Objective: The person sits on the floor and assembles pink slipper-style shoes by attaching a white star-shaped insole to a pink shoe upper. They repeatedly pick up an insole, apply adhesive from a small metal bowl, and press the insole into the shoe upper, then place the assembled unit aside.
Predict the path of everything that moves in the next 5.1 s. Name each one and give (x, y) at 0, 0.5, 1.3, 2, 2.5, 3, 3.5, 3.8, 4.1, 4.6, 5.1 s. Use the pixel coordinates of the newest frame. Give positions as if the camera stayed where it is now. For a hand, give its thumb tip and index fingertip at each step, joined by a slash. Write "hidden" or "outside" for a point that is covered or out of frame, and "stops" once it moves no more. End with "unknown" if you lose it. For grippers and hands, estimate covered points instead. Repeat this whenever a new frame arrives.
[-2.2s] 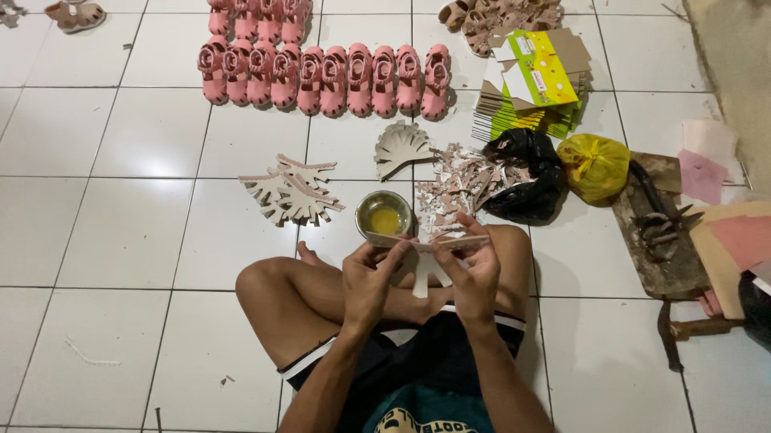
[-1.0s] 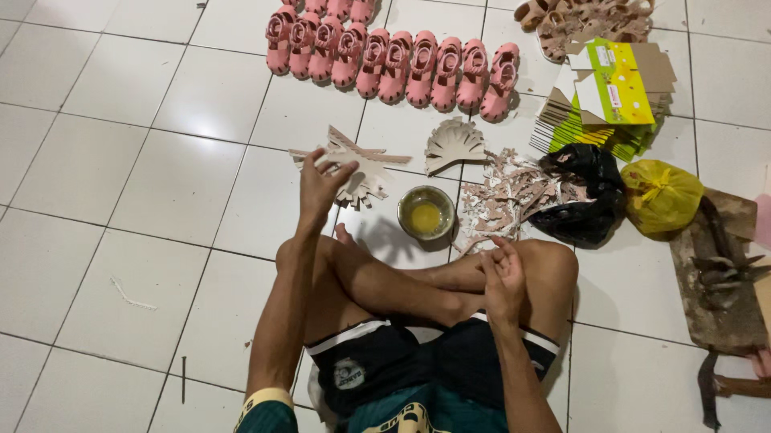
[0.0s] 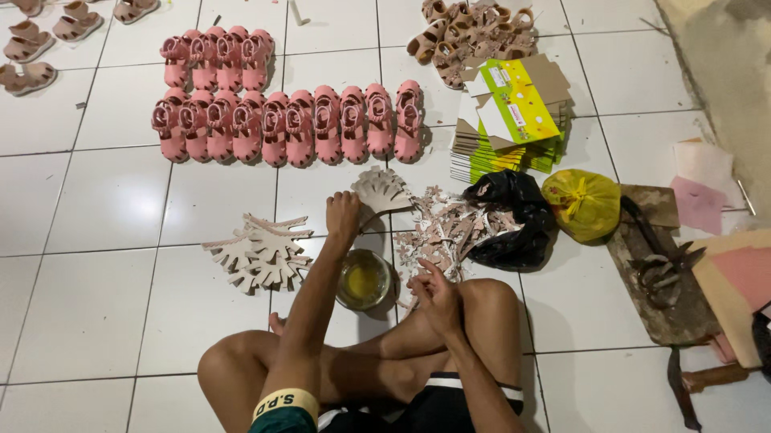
white star-shaped insole: (382, 190) (386, 266) (319, 342) (341, 349) (348, 398) (355, 426) outside outside (354, 405) (363, 375) (363, 381)
left hand: (358, 207)/(356, 198) (378, 292)/(373, 284) (317, 331)/(320, 323) (334, 324)/(334, 301) (351, 351)/(360, 310) (361, 378)/(369, 325) (362, 377)/(371, 325) (363, 378)/(373, 324) (356, 356)/(355, 306) (365, 362)/(368, 348) (365, 367)/(369, 344)
right hand: (412, 283)/(420, 260) (392, 280)/(415, 246) (363, 297)/(374, 275) (376, 318)/(382, 281) (420, 349)/(397, 309) (414, 367)/(391, 321) (413, 386)/(390, 342) (410, 376)/(393, 332) (397, 401)/(395, 350) (409, 356)/(400, 319) (410, 369)/(394, 345)

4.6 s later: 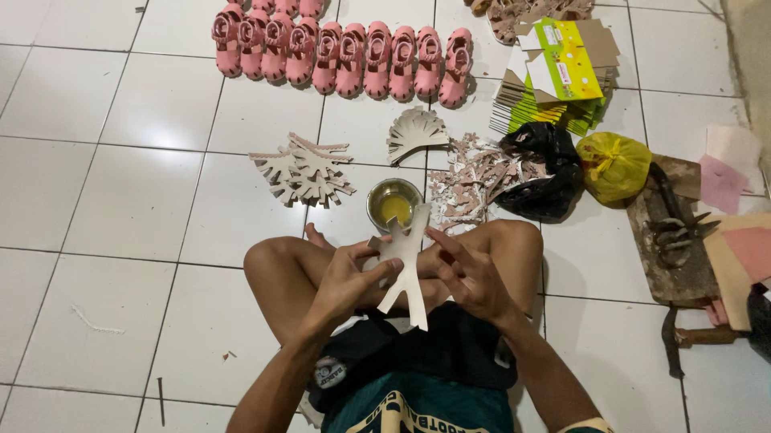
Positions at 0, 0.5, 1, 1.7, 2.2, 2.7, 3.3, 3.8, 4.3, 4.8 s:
white star-shaped insole: (404, 259) (406, 258) (405, 255) (395, 236) (397, 231) (396, 229) (396, 223) (392, 217) stops
left hand: (397, 263)/(398, 256) (399, 263)/(401, 249) (399, 260)/(400, 249) (382, 247)/(394, 241) (401, 251)/(404, 250) (398, 251)/(403, 252) (400, 250)/(402, 247) (400, 256)/(401, 258) (398, 251)/(402, 251) (397, 245)/(398, 241)
right hand: (437, 263)/(434, 230) (437, 272)/(427, 249) (434, 270)/(420, 248) (427, 271)/(438, 239) (429, 268)/(435, 232) (430, 275)/(422, 251) (424, 282)/(414, 255) (429, 273)/(423, 249) (422, 275)/(411, 249) (425, 273)/(416, 243)

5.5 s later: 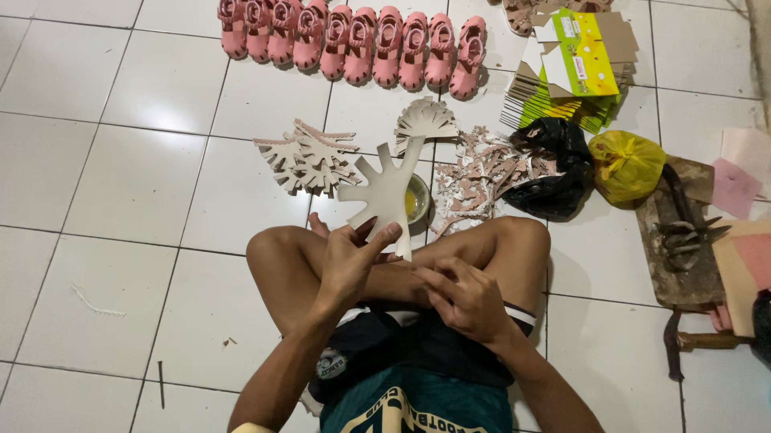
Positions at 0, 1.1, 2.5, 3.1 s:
white star-shaped insole: (385, 192) (371, 193) (396, 246) (372, 237)
left hand: (395, 227)/(399, 224) (375, 215)/(375, 207) (382, 240)/(383, 232) (358, 227)/(362, 222)
right hand: (429, 288)/(420, 265) (456, 271)/(455, 245) (501, 194)/(529, 177) (478, 184)/(500, 157)

